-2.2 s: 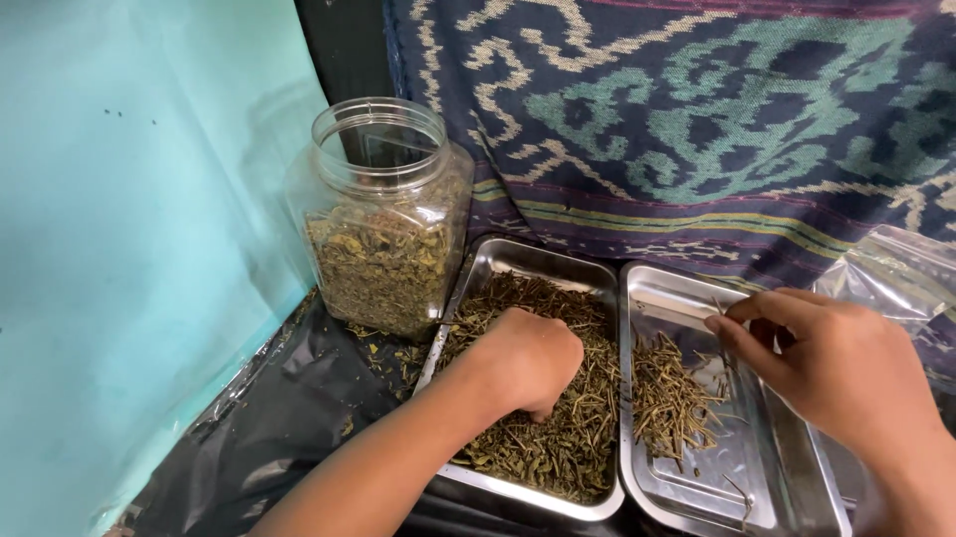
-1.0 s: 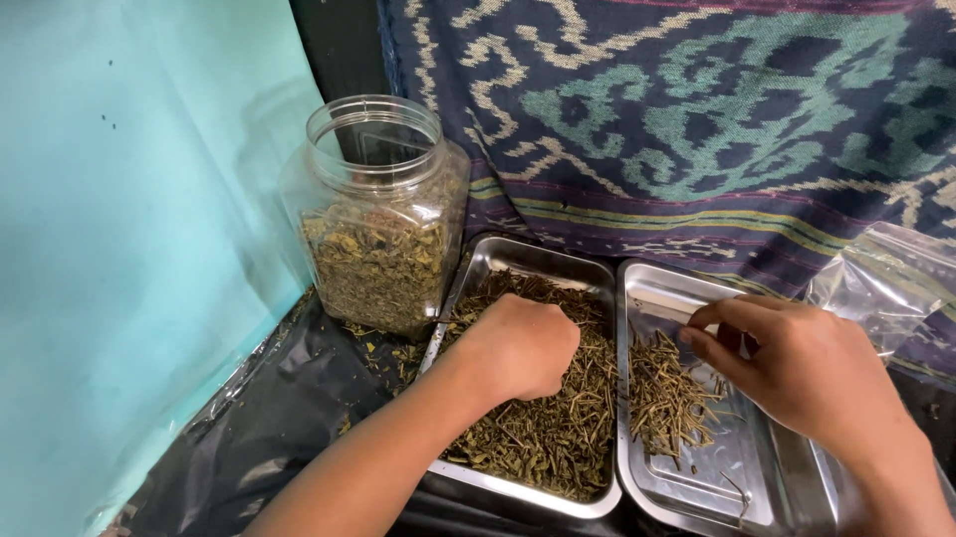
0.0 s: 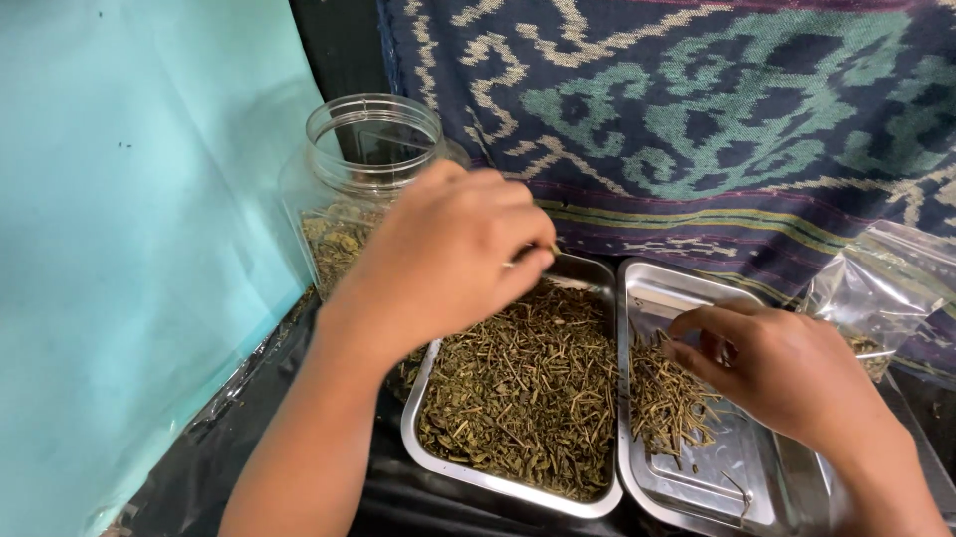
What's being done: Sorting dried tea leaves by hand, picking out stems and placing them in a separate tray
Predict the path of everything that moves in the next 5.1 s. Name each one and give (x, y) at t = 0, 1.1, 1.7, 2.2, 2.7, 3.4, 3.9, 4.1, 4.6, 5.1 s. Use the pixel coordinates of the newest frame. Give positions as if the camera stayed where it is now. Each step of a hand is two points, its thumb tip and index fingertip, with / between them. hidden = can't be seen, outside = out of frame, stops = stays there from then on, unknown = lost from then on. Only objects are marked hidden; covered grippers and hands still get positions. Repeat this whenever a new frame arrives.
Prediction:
small green dried tea leaf: (554, 249) (385, 140) (394, 150) hidden hidden hidden hidden hidden hidden hidden
left hand: (551, 262)/(545, 257) (362, 140)/(381, 150) (372, 141)/(377, 157) (420, 131)/(435, 138) (676, 362)/(677, 362) (590, 319)/(591, 292) (581, 332)/(586, 295) (578, 321)/(579, 289) (571, 313)/(570, 293) (571, 318)/(576, 292)
right hand: (672, 356)/(677, 339) (664, 361)/(667, 340) (660, 364)/(660, 341) (657, 365)/(663, 343) (665, 395)/(655, 367) (665, 384)/(658, 350) (609, 416)/(596, 382) (560, 413)/(546, 386) (536, 355)/(536, 339) (553, 337)/(560, 337)

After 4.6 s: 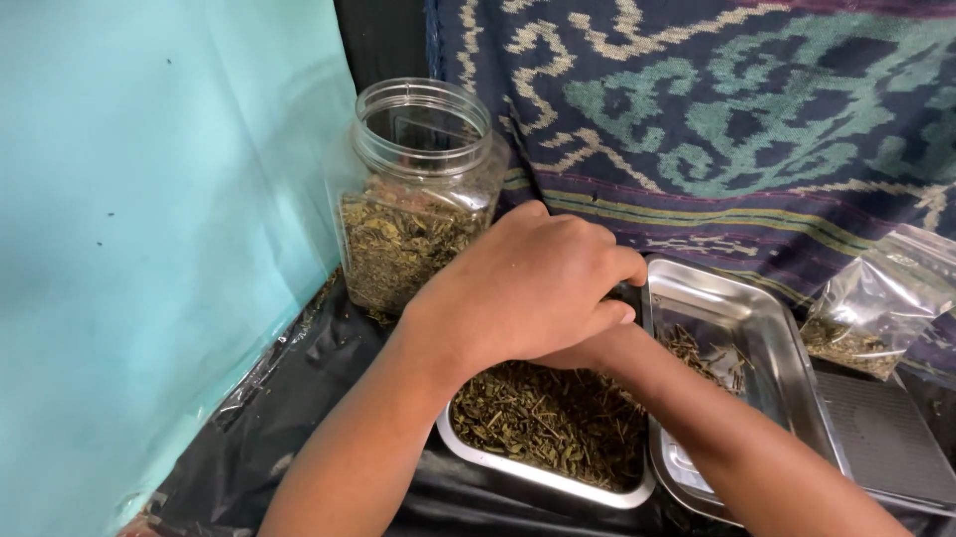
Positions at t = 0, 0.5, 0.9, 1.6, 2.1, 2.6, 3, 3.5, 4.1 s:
left hand: (628, 310)/(623, 289) (629, 314)/(630, 288) (625, 314)/(618, 294) (628, 324)/(627, 291) (627, 320)/(623, 297) (621, 318)/(624, 290) (621, 317)/(611, 294) (613, 312)/(608, 303) (607, 325)/(576, 316)
right hand: (568, 350)/(567, 334) (584, 332)/(590, 333) (619, 356)/(619, 342) (638, 344)/(613, 323) (593, 335)/(606, 321) (607, 326)/(600, 313) (599, 324)/(615, 321) (594, 340)/(594, 328) (621, 325)/(620, 311)

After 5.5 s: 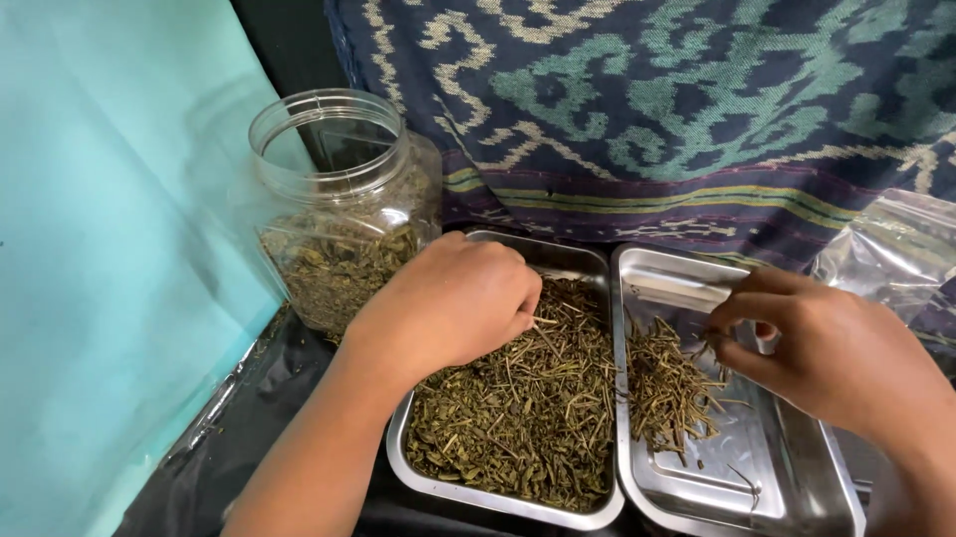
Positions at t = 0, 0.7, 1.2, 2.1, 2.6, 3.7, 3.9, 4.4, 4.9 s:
dried tea sprig with leaf: (707, 343) (717, 349) (670, 362) (661, 351) (656, 348) hidden hidden hidden hidden
left hand: (522, 307)/(490, 340) (641, 369)/(659, 278) (681, 398)/(608, 393) (664, 374)/(603, 372) (660, 356)/(606, 363) (317, 122)/(319, 169) (319, 125)/(325, 162) (397, 125)/(388, 118) (515, 194)/(498, 179)
right hand: (720, 347)/(714, 342) (729, 358)/(723, 349) (678, 382)/(683, 358) (675, 372)/(672, 350) (661, 376)/(670, 348) (612, 406)/(612, 375) (607, 401)/(620, 392) (608, 407)/(620, 396) (619, 386)/(617, 385)

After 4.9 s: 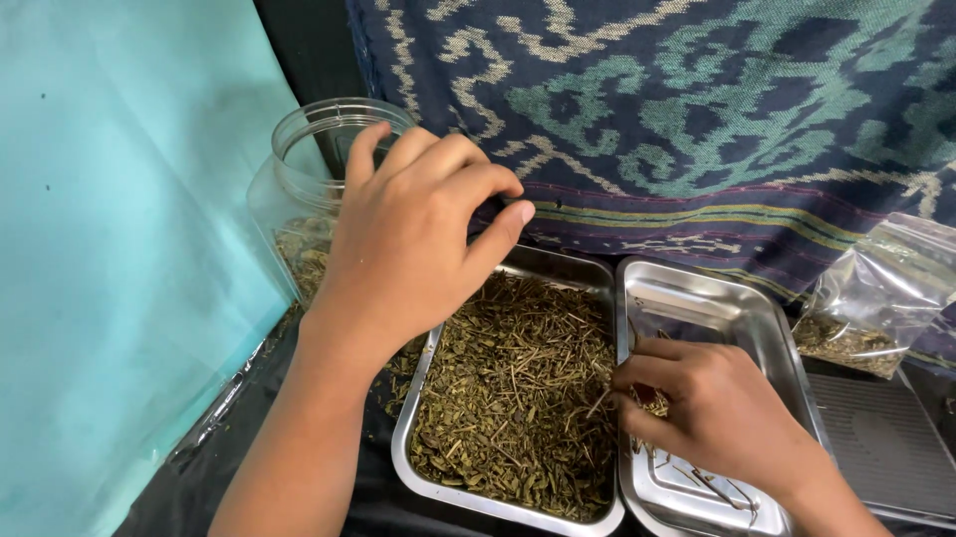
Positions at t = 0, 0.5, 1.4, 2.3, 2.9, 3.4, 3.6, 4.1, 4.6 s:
thin tan tea stem: (599, 403) (661, 371) hidden hidden hidden hidden hidden hidden hidden
left hand: (531, 208)/(514, 193) (543, 229)/(524, 218) (552, 242)/(537, 222) (535, 380)/(521, 365) (540, 371)/(541, 357) (624, 368)/(631, 333) (636, 360)/(644, 330) (648, 350)/(651, 327) (650, 333)/(621, 334)
right hand: (623, 398)/(621, 398) (651, 378)/(674, 395) (637, 422)/(652, 426) (616, 419)/(612, 388) (609, 423)/(605, 387) (630, 361)/(649, 403) (643, 366)/(652, 400) (652, 356)/(647, 395) (651, 353)/(654, 390)

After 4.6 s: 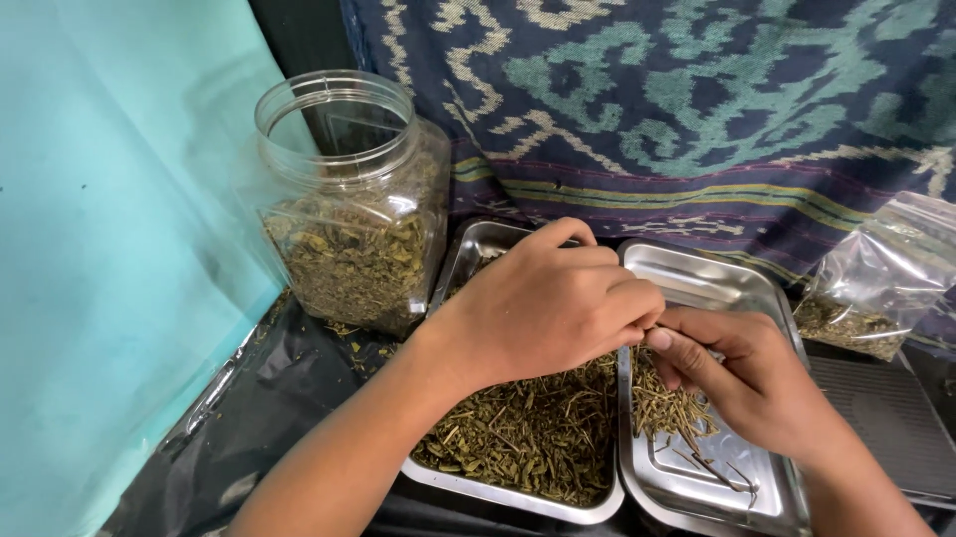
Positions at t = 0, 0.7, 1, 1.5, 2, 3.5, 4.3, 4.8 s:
brown tea stem: (651, 328) (707, 344) hidden hidden hidden hidden hidden hidden
left hand: (654, 318)/(625, 319) (556, 351)/(546, 331) (536, 365)/(550, 327) (559, 327)/(561, 340) (620, 353)/(611, 343) (575, 335)/(568, 329) (602, 354)/(586, 343) (601, 372)/(582, 362)
right hand: (654, 338)/(656, 376) (730, 343)/(727, 317) (706, 359)/(701, 327) (679, 377)/(669, 326) (640, 369)/(653, 366) (666, 371)/(673, 367) (624, 370)/(643, 372) (608, 390)/(618, 367)

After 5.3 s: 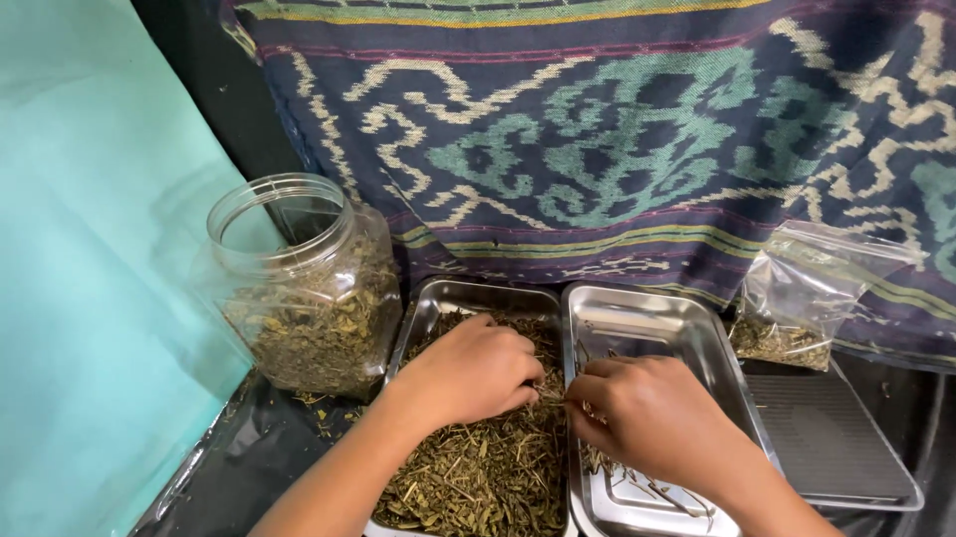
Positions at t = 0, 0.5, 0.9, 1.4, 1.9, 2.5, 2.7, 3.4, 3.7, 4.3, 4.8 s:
small bunch of tea stems: hidden hidden (546, 382) (556, 390) (557, 390) (594, 371) hidden hidden hidden hidden hidden
left hand: (537, 405)/(525, 391) (497, 403)/(474, 403) (538, 398)/(537, 384) (554, 400)/(543, 393) (536, 391)/(538, 377) (507, 392)/(517, 362) (501, 395)/(511, 356) (466, 378)/(452, 390) (503, 371)/(505, 382) (499, 396)/(456, 384) (484, 384)/(451, 405)
right hand: (571, 413)/(585, 413) (590, 399)/(592, 397) (579, 408)/(593, 391) (563, 408)/(583, 411) (568, 403)/(591, 414) (599, 390)/(626, 402) (621, 378)/(660, 395) (638, 386)/(636, 381) (606, 406)/(606, 379) (589, 433)/(584, 407) (574, 429)/(573, 396)

